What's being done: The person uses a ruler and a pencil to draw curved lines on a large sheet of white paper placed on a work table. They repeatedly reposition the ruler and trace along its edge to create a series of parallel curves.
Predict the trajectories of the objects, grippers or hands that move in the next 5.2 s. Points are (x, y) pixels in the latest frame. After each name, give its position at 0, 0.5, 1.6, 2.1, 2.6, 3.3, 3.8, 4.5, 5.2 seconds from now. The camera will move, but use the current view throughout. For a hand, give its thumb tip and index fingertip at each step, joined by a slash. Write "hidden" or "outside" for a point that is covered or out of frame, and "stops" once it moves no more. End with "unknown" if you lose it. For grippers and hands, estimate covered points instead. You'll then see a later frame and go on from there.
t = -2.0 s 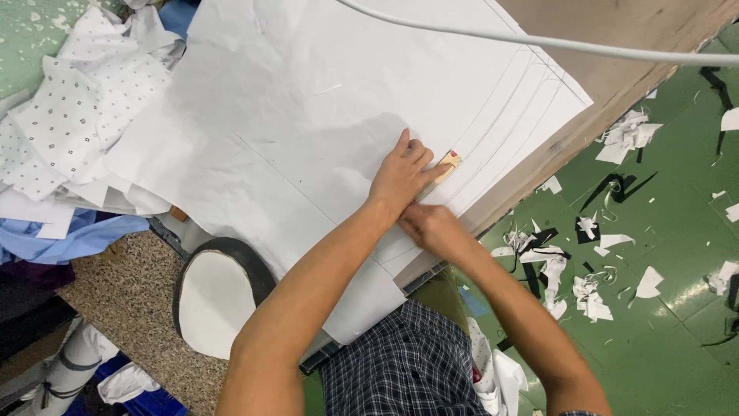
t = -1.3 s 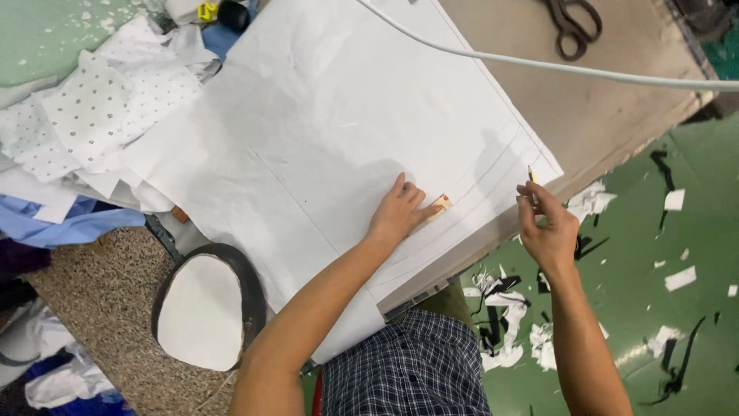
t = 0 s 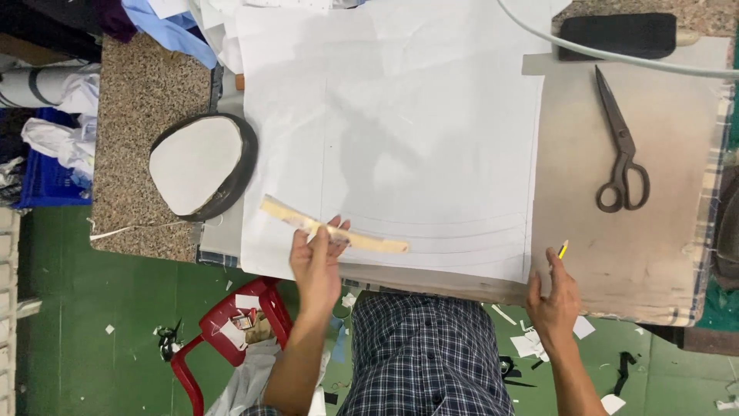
curved cardboard ruler: (334, 233) (419, 186) (407, 193) (415, 195) (447, 214) (453, 213) (456, 217) stops
short yellow pencil: (561, 252) (524, 239) (563, 220) (566, 206) (568, 205) (567, 206) (568, 207) (524, 202) (513, 205)
left hand: (323, 234)/(323, 226) (325, 220)/(309, 203) (406, 201)/(409, 182) (415, 202)/(405, 187) (443, 215)/(434, 206) (448, 221)/(466, 208) (489, 252)/(464, 220) (492, 248)/(465, 218) (486, 250)/(459, 219)
right hand: (534, 272)/(547, 254) (499, 261)/(511, 239) (528, 247)/(551, 223) (537, 233)/(555, 209) (539, 233)/(557, 209) (539, 234)/(556, 209) (541, 234)/(556, 210) (519, 230)/(517, 210) (517, 230)/(507, 213)

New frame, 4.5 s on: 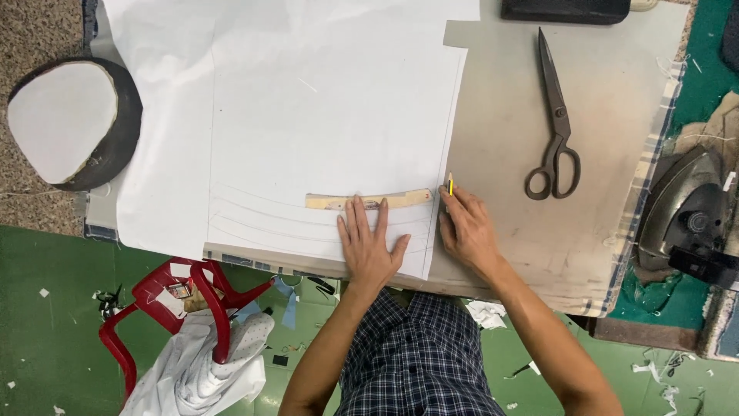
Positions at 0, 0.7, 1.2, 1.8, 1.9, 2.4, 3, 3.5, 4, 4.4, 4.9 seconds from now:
curved cardboard ruler: (368, 202) (367, 202) (368, 200) (367, 200) (365, 199) (351, 199) (331, 197) (364, 199) stops
short yellow pencil: (450, 185) (437, 188) (439, 188) (463, 182) (447, 187) (336, 184) (331, 191) (431, 167) (367, 177) (310, 189) (316, 185)
left hand: (410, 235)/(385, 200) (404, 236)/(377, 202) (404, 236)/(378, 201) (402, 234)/(379, 202) (402, 234)/(378, 201) (393, 237)/(376, 204) stops
right hand: (443, 215)/(441, 194) (440, 215)/(429, 197) (439, 215)/(431, 195) (459, 199)/(459, 187) (451, 193)/(447, 186) (344, 183)/(340, 181) (347, 196)/(349, 197) (447, 171)/(438, 169) (377, 181)/(369, 176) (323, 189)/(314, 187) (328, 184)/(320, 183)

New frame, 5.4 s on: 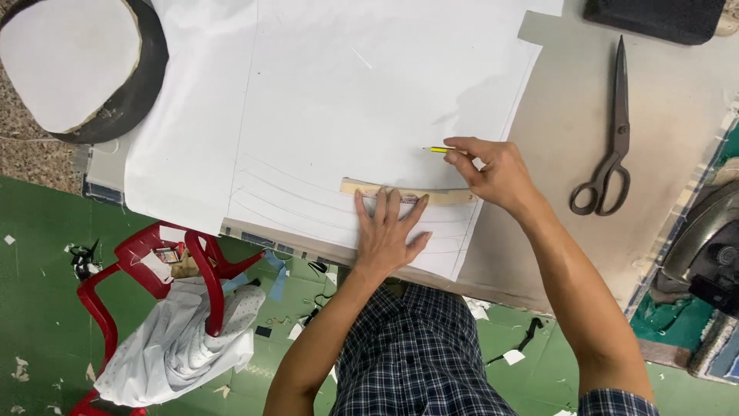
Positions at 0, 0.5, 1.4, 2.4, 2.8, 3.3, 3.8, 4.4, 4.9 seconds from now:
curved cardboard ruler: (408, 195) (404, 195) (410, 195) (408, 194) (410, 194) (410, 195) (407, 193) (410, 194) (434, 196)
short yellow pencil: (441, 149) (350, 174) (484, 185) (471, 189) (487, 190) (485, 190) (481, 196) (473, 235) hidden
left hand: (428, 230)/(425, 197) (429, 232)/(420, 206) (435, 230)/(431, 200) (455, 233)/(460, 199) (458, 230)/(462, 199) (447, 224)/(461, 197) (442, 222)/(461, 198) (409, 195)/(459, 192) (403, 195)/(460, 195)
right hand: (450, 157)/(442, 147) (363, 176)/(355, 174) (506, 191)/(493, 194) (487, 189)/(485, 200) (496, 193)/(496, 201) (503, 198)/(492, 203) (497, 210)/(486, 211) (487, 247)/(480, 242) (365, 217)/(361, 212)

